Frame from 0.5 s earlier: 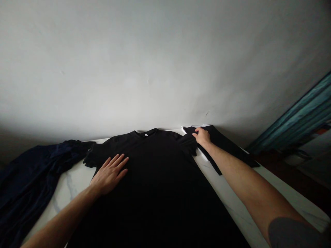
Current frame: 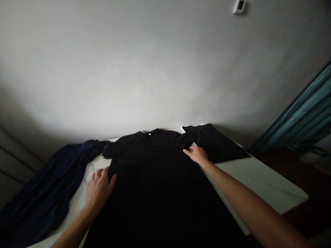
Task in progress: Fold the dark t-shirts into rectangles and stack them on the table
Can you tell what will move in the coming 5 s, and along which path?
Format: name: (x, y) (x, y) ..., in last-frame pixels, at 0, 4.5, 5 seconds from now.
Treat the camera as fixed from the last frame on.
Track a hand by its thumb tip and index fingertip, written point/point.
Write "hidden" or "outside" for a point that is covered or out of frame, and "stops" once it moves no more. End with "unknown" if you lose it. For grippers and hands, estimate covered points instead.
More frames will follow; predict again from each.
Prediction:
black t-shirt: (155, 189) (160, 175) (160, 175)
right hand: (186, 151)/(189, 152) (128, 140)/(131, 140) (127, 137)/(131, 140)

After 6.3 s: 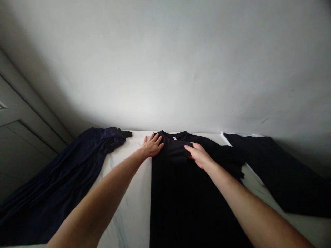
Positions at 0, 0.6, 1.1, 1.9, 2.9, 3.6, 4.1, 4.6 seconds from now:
black t-shirt: (189, 193) (197, 209) outside outside (217, 236) (221, 247) (220, 243) outside
left hand: (164, 143)/(162, 136) (170, 152)/(168, 142) outside/(174, 237) outside outside outside outside outside
right hand: (183, 145)/(182, 145) (185, 175)/(180, 162) outside outside unknown

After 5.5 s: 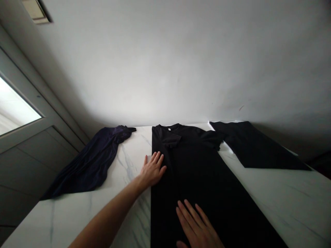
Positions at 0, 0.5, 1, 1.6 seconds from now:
black t-shirt: (192, 180) (190, 176) (189, 176) (194, 187)
left hand: (166, 168)/(164, 156) (157, 135)/(156, 130) (164, 144)/(165, 138) (173, 163)/(172, 152)

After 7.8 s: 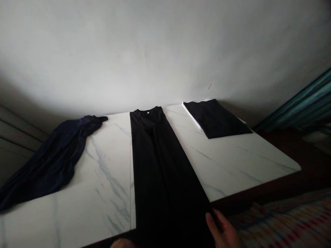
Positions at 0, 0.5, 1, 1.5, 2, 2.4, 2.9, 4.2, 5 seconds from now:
black t-shirt: (160, 164) (154, 169) (150, 169) (154, 155) (153, 152) (153, 153) (154, 150) (154, 155) (154, 152)
right hand: (203, 211)/(203, 207) (192, 229)/(187, 220) (182, 162)/(182, 163) (161, 112)/(160, 111) (162, 110)/(164, 112) (165, 110)/(163, 112) (164, 111)/(164, 112) (164, 114)/(164, 112) (158, 115)/(157, 116)

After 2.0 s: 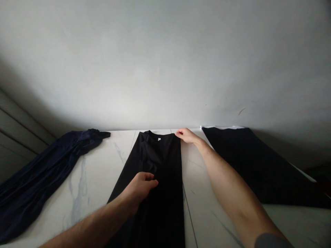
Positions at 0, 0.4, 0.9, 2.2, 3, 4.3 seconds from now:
left hand: (163, 183)/(158, 183) (165, 185)/(163, 179) (166, 170)/(162, 164) unknown
right hand: (173, 135)/(176, 138) (177, 135)/(175, 136) (176, 136)/(175, 137) (175, 139)/(176, 137) (167, 141)/(166, 141) (172, 132)/(171, 133)

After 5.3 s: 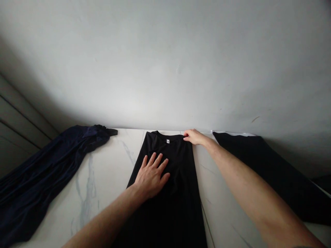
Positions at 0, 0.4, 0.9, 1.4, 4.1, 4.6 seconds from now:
black t-shirt: (163, 196) (160, 193) (158, 227) (158, 244) hidden (158, 215)
left hand: (169, 173)/(168, 159) (165, 171)/(166, 157) outside outside unknown
right hand: (184, 139)/(184, 138) (177, 132)/(174, 129) (204, 228)/(198, 215) outside unknown

